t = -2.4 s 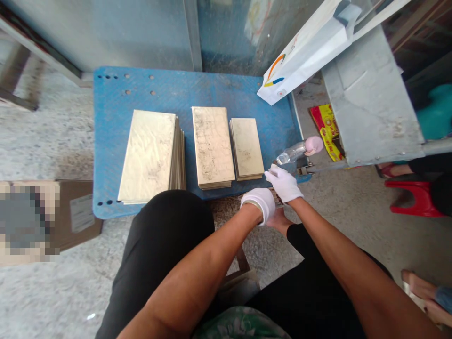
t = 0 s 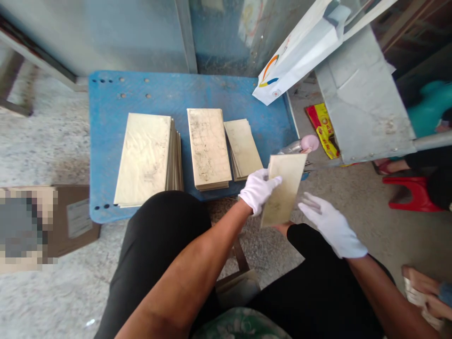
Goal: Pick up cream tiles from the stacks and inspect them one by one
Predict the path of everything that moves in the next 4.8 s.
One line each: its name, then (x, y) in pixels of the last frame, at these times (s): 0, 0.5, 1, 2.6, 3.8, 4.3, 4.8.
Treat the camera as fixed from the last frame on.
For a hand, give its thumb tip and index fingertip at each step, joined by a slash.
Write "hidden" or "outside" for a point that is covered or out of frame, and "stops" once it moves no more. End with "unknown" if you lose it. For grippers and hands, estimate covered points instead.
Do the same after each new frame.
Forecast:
small cream tile: (282, 189) (310, 233) (266, 232) hidden hidden hidden hidden
small cream tile: (243, 147) (243, 147) (243, 147) (243, 147) (239, 145) (262, 159) (282, 192)
left hand: (282, 179)/(281, 178) (296, 236)/(295, 229) (242, 270)/(252, 265) (260, 180)/(244, 169) (257, 176)/(238, 171) (258, 166)/(247, 165) (284, 189)/(281, 188)
right hand: (302, 205)/(306, 194) (314, 233)/(309, 225) (278, 233)/(274, 229) (262, 168)/(266, 162) (249, 153)/(252, 163) (287, 162)/(282, 174) (308, 197)/(316, 182)

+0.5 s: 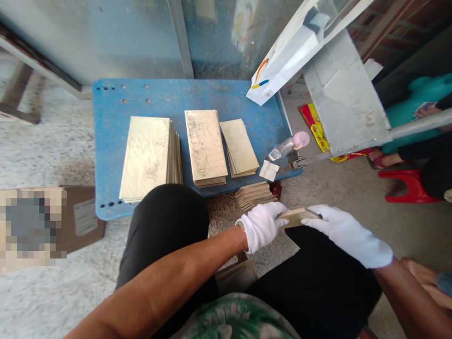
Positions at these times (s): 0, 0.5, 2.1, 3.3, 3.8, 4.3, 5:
small cream tile: (298, 218) (261, 222) hidden hidden hidden hidden hidden
small cream tile: (239, 146) (239, 146) (239, 146) (234, 143) (255, 154) (271, 182) (265, 218)
left hand: (286, 222)/(287, 217) (240, 259)/(249, 254) (254, 175)/(240, 166) (251, 172)/(234, 168) (251, 161)/(242, 162) (274, 180)/(272, 179) (247, 226)/(249, 220)
right hand: (304, 219)/(300, 213) (274, 225)/(270, 221) (257, 164)/(261, 159) (244, 151)/(247, 160) (278, 156)/(275, 168) (297, 186)/(305, 173) (277, 222)/(276, 218)

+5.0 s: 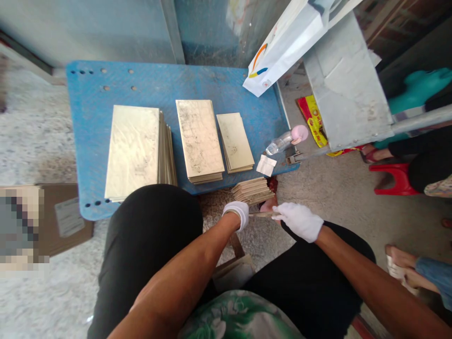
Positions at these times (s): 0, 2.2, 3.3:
small cream tile: (235, 140) (231, 135) (290, 191)
left hand: (244, 222)/(246, 216) (242, 170)/(230, 161) (282, 199)/(281, 199)
right hand: (275, 218)/(274, 214) (240, 145)/(247, 154) (304, 183)/(307, 160)

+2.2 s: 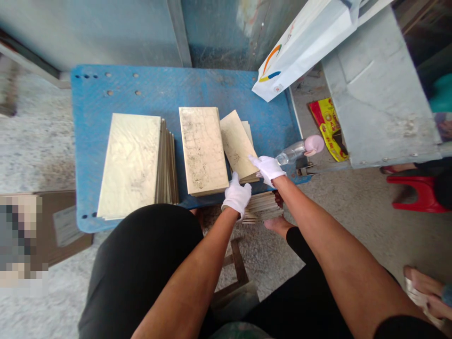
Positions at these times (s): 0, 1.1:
small cream tile: (239, 146) (310, 225)
left hand: (249, 184)/(237, 173) (297, 227)/(294, 223)
right hand: (247, 156)/(255, 166) (325, 210)/(328, 181)

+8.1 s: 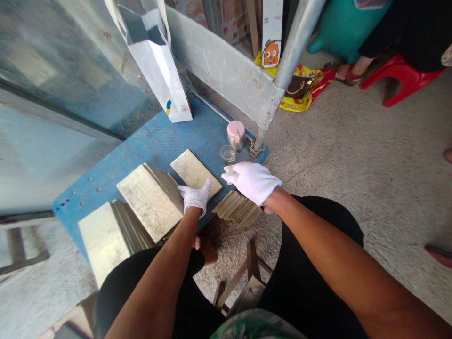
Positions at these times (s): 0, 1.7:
right hand: (223, 175)/(232, 177) (212, 183)/(221, 181)

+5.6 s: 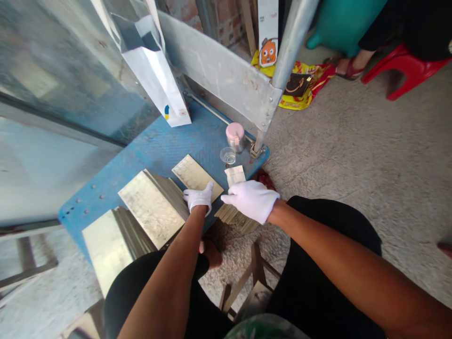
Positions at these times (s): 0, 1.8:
small cream tile: (197, 180) (191, 168)
left hand: (212, 182)/(191, 188) (195, 165)/(196, 168)

